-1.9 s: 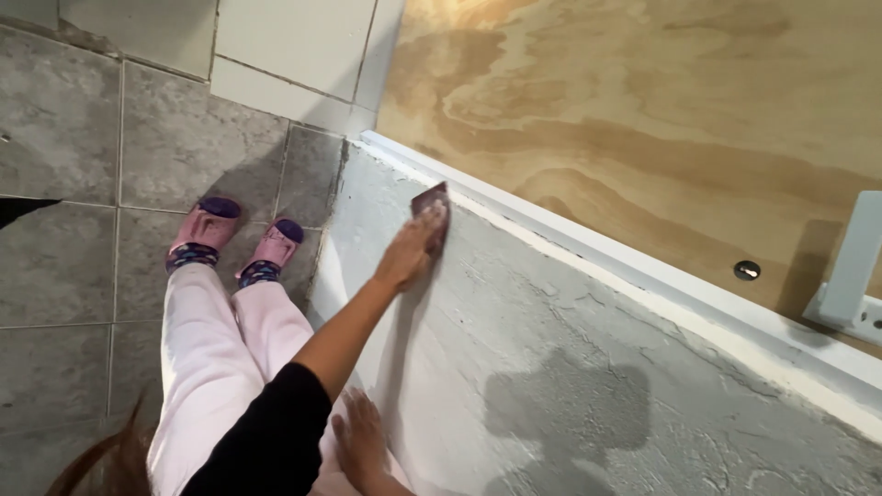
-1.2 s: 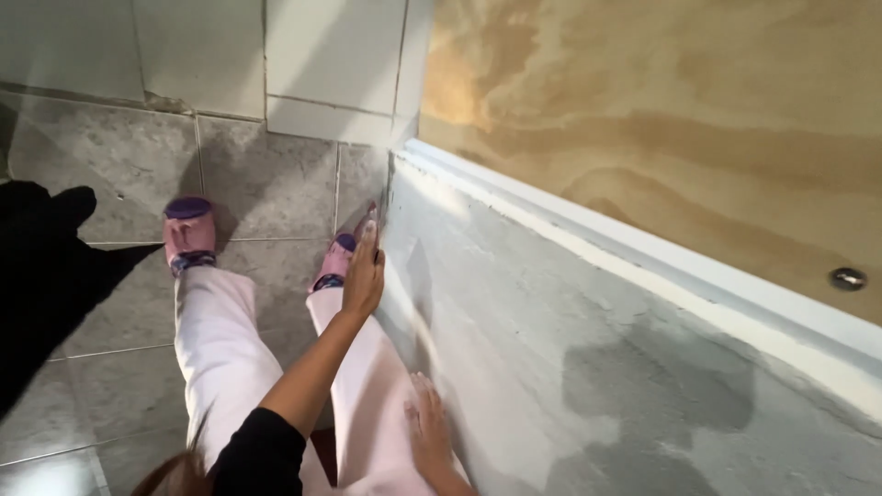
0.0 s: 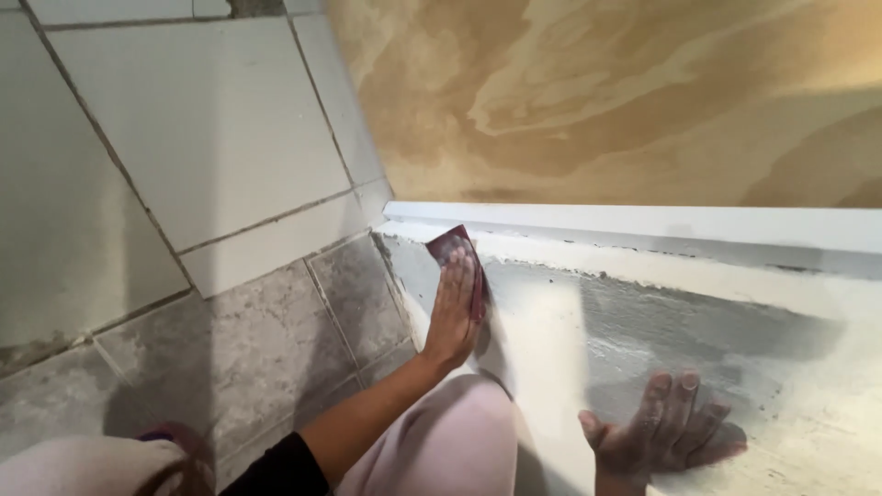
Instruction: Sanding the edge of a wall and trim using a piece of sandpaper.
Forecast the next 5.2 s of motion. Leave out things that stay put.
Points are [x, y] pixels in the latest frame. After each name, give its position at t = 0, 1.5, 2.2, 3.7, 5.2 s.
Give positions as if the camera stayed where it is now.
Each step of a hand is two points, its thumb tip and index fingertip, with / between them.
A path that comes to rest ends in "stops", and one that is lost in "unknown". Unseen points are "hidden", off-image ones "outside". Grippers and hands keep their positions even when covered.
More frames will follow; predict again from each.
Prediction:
dark red sandpaper sheet: [460, 265] [517, 287] [406, 198] [487, 290] [407, 368]
left hand: [483, 303]/[475, 258] [506, 320]/[531, 291] [405, 207]/[405, 200] [468, 302]/[500, 234] [653, 249]/[593, 235]
right hand: [589, 415]/[663, 374] [602, 404]/[653, 361] [509, 406]/[501, 370] [537, 300]/[540, 278] [438, 347]/[435, 343]

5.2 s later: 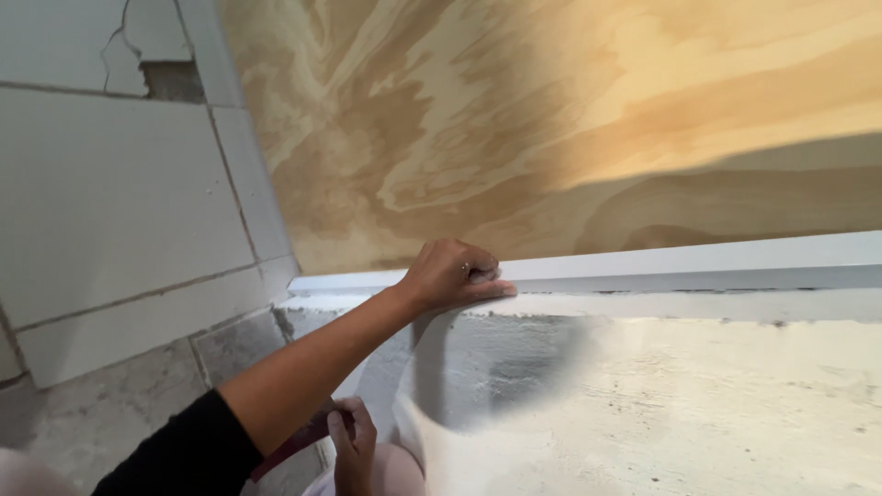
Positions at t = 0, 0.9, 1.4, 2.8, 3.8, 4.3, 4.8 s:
dark red sandpaper sheet: [298, 440] [280, 462] [285, 449] [269, 454] [286, 448] [284, 446] [278, 447]
left hand: [510, 288]/[468, 281] [462, 286]/[420, 283] [448, 283]/[409, 278] [333, 277]/[312, 280] [363, 299]/[334, 296] [308, 295]/[298, 290] [333, 297]/[309, 296]
right hand: [333, 412]/[331, 408] [313, 422]/[310, 419] [314, 417]/[311, 417] [309, 427]/[308, 422] [322, 432]/[322, 422] [321, 427]/[320, 420] [314, 431]/[313, 423]

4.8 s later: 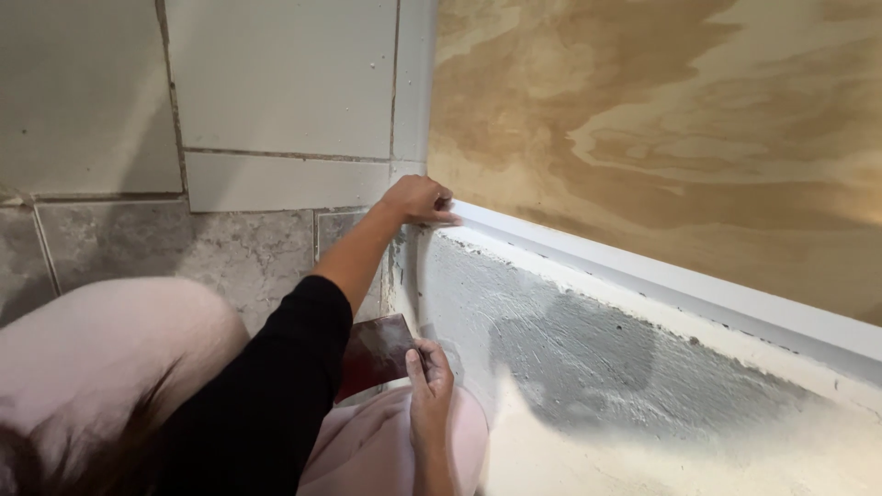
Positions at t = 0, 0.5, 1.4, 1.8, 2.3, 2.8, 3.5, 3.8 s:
dark red sandpaper sheet: [373, 353] [386, 351] [388, 347] [413, 317] [405, 238] [403, 221] [455, 231] [434, 230]
left hand: [461, 225]/[434, 213] [445, 216]/[418, 209] [411, 187]/[401, 183] [447, 176]/[445, 169] [424, 256]/[423, 247] [421, 224]/[421, 226] [484, 239]/[471, 239] [469, 241]/[472, 234]
right hand: [411, 353]/[410, 344] [416, 356]/[418, 346] [432, 357]/[433, 346] [457, 324]/[455, 314] [442, 292]/[445, 278] [391, 302]/[387, 293] [393, 305]/[394, 296] [393, 307]/[393, 296]

